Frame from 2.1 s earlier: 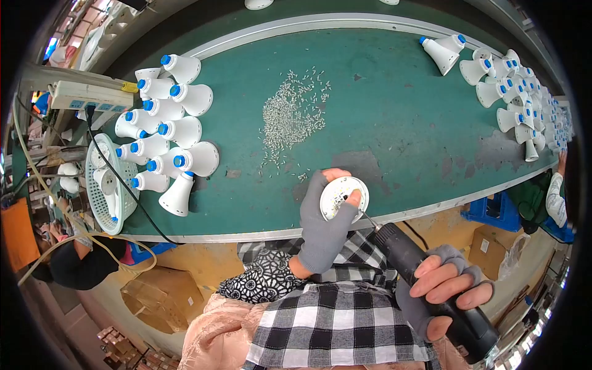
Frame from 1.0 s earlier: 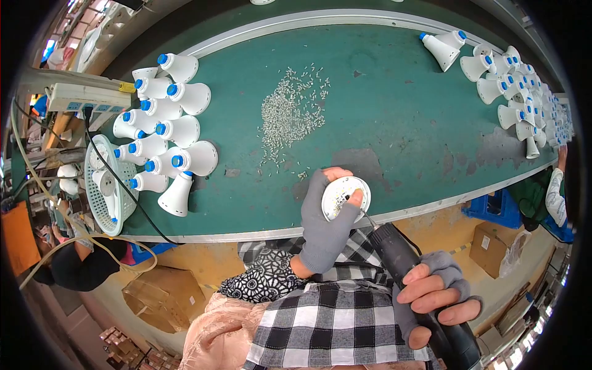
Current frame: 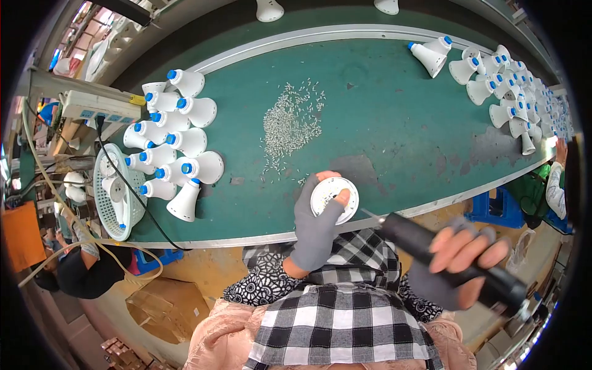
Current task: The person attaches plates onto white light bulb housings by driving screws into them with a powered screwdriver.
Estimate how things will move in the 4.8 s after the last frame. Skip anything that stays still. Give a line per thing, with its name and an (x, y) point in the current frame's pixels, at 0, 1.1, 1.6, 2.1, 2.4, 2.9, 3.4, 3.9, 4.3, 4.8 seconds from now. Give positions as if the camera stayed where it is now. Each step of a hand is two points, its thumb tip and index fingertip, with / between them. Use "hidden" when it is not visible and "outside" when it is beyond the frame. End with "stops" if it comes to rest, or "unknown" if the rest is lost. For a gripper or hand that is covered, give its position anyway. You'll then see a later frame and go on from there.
black electric screwdriver: (450, 262) (420, 233) (439, 207) (454, 167) (453, 161) (451, 164) (449, 165) (442, 159) (391, 207) (369, 217)
white bulb housing with blue tip: (334, 200) (378, 232) (386, 79) (430, 58) stops
white bulb housing with blue tip: (387, 6) (387, 6) (387, 6) (387, 6) (400, 10) (288, 33) (247, 45) (209, 61) stops
white bulb housing with blue tip: (269, 10) (269, 10) (269, 10) (269, 10) (269, 10) (269, 10) (294, 11) (343, 76) (346, 197) (330, 216)
left hand: (346, 194)/(340, 180) (381, 260)/(380, 192) (394, 103)/(383, 64) (429, 16)/outside (414, 10)/outside (309, 31)/(296, 15) (286, 6)/outside (364, 95)/(345, 38) (355, 224)/(352, 171) (333, 239)/(323, 197)
right hand: (474, 288)/(485, 260) (397, 237)/(404, 206) (433, 198)/(430, 181) (450, 161)/(445, 150) (450, 162)/(443, 149) (451, 159)/(445, 147) (450, 160)/(443, 148) (442, 151)/(428, 126) (368, 213)/(366, 176) (343, 227)/(346, 192)

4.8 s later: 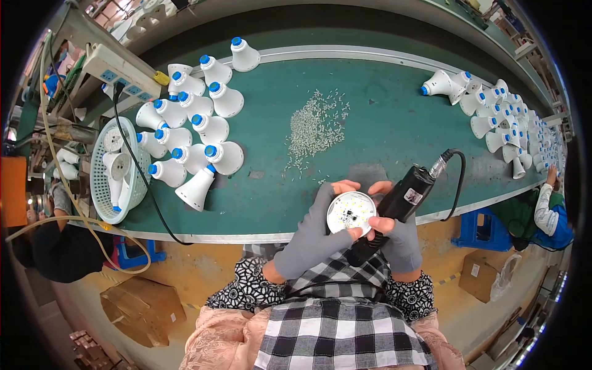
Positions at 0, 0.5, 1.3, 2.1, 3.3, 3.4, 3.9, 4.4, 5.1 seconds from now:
black electric screwdriver: (394, 211) (401, 203) (433, 135) (443, 168) (445, 176) (445, 179) (443, 181) (455, 179) (463, 230)
white bulb housing with blue tip: (352, 215) (348, 214) (319, 179) (305, 189) (355, 216) (360, 218) (361, 221) (359, 225) (349, 206)
left hand: (360, 232)/(351, 192) (366, 219)/(360, 196) (337, 177)/(341, 158) (321, 186)/(323, 170) (370, 221)/(374, 190) (373, 225)/(379, 192) (371, 226)/(382, 190) (367, 227)/(382, 198) (366, 208)/(358, 190)
right hand: (372, 219)/(372, 190) (382, 214)/(379, 187) (456, 118)/(450, 121) (468, 153)/(462, 155) (472, 157)/(467, 158) (471, 158)/(466, 160) (468, 158)/(463, 159) (484, 165)/(481, 156) (497, 234)/(499, 224)

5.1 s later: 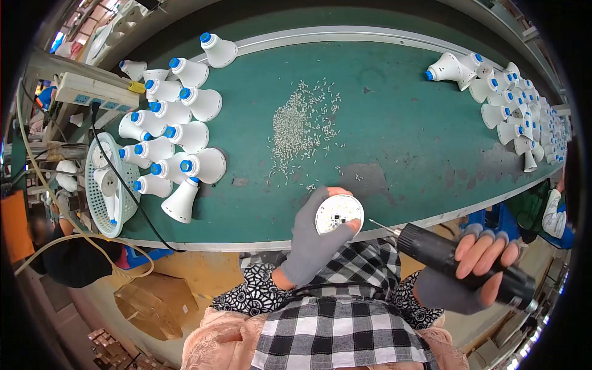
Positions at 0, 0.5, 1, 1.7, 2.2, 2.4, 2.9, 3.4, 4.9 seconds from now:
black electric screwdriver: (462, 264) (450, 272) (449, 267) (435, 204) (366, 215) (373, 213) (399, 226) (437, 192) (450, 203)
white bulb housing with blue tip: (339, 216) (344, 220) (345, 221) (340, 215) (329, 214) (331, 222) (322, 207) (324, 212) (344, 237)
left hand: (356, 223)/(348, 200) (359, 226)/(351, 201) (359, 226)/(351, 201) (352, 228)/(349, 197) (341, 214)/(336, 192) (341, 215)/(335, 206) (326, 215)/(333, 200) (330, 221)/(338, 201) (349, 244)/(365, 215)
right hand: (498, 279)/(505, 259) (473, 290)/(489, 266) (464, 282)/(486, 259) (404, 204)/(413, 176) (347, 220)/(350, 205) (350, 221)/(353, 198) (360, 243)/(365, 207) (461, 178)/(467, 164) (487, 184)/(481, 176)

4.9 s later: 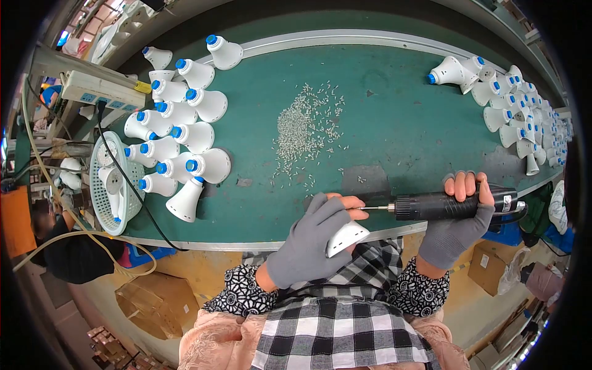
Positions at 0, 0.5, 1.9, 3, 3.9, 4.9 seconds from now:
black electric screwdriver: (450, 204) (455, 203) (446, 276) (380, 218) (427, 179) (447, 201)
white bulb housing with blue tip: (346, 238) (348, 242) (346, 224) (340, 216) (323, 217) (338, 236)
left hand: (351, 245)/(367, 216) (352, 250)/(369, 222) (358, 229)/(354, 203) (344, 194)/(350, 183) (337, 224)/(335, 202) (348, 247)/(356, 207)
right hand: (487, 186)/(482, 178) (489, 186)/(487, 171) (463, 291)/(486, 268) (356, 222)/(361, 203) (447, 157)/(447, 150) (487, 182)/(481, 175)

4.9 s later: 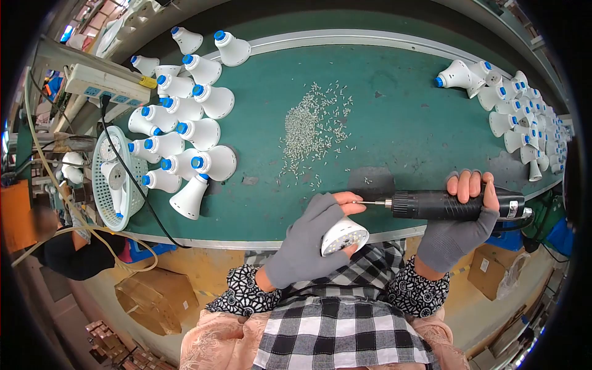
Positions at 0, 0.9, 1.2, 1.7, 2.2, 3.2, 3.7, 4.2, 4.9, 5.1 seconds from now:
black electric screwdriver: (453, 205) (465, 215) (466, 257) (459, 271) (457, 270) (468, 262) (467, 207) (462, 208) (462, 211) (450, 208)
white bulb housing with blue tip: (232, 49) (232, 49) (232, 49) (232, 49) (232, 49) (232, 49) (232, 49) (232, 49) (267, 45) (361, 135)
white bulb housing with blue tip: (344, 237) (346, 232) (348, 224) (353, 228) (358, 230) (357, 225) (417, 150) (493, 96) (484, 108) (484, 108)
left hand: (354, 248)/(363, 209) (359, 240)/(360, 211) (363, 230)/(355, 206) (368, 232)/(359, 209) (368, 234)/(360, 211) (368, 234)/(361, 211) (458, 171)/(446, 146) (499, 133)/(484, 101) (266, 64)/(272, 27) (362, 168)/(364, 96)
right hand: (492, 188)/(487, 181) (503, 207)/(502, 187) (498, 263)/(505, 249) (478, 279)/(494, 259) (467, 274)/(489, 255) (468, 271)/(486, 235) (490, 191)/(481, 184) (478, 197)/(472, 188) (479, 198)/(473, 191) (455, 194)/(444, 169)

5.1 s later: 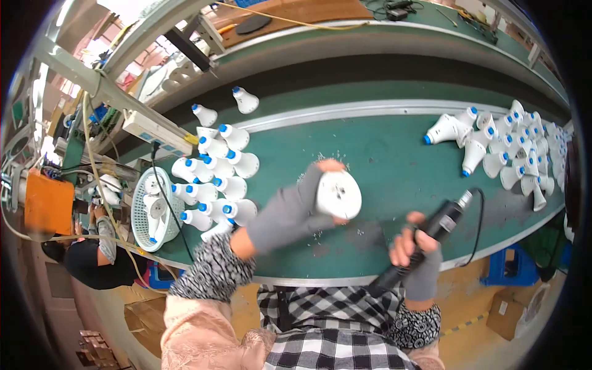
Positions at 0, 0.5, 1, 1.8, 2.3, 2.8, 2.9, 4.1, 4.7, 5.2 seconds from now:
black electric screwdriver: (418, 247) (384, 257) (419, 258) (420, 240) (429, 248) (430, 249) (431, 250) (433, 270) (423, 261) (418, 274)
white bulb housing with blue tip: (338, 194) (349, 245) (323, 265) (328, 266) (342, 272) stops
left hand: (339, 217)/(337, 167) (354, 268)/(353, 226) (336, 271)/(338, 254) (342, 270)/(342, 254) (345, 276)/(358, 255) (347, 278)/(360, 256) (347, 278)/(360, 256) (350, 273)/(351, 255) stops
right hand: (420, 235)/(413, 216) (370, 255)/(372, 231) (427, 249)/(435, 236) (436, 225)/(441, 218) (460, 231)/(458, 224) (461, 232)/(458, 224) (461, 232)/(459, 225) (466, 263)/(470, 250) (453, 250)/(457, 237) (445, 272)/(452, 260)

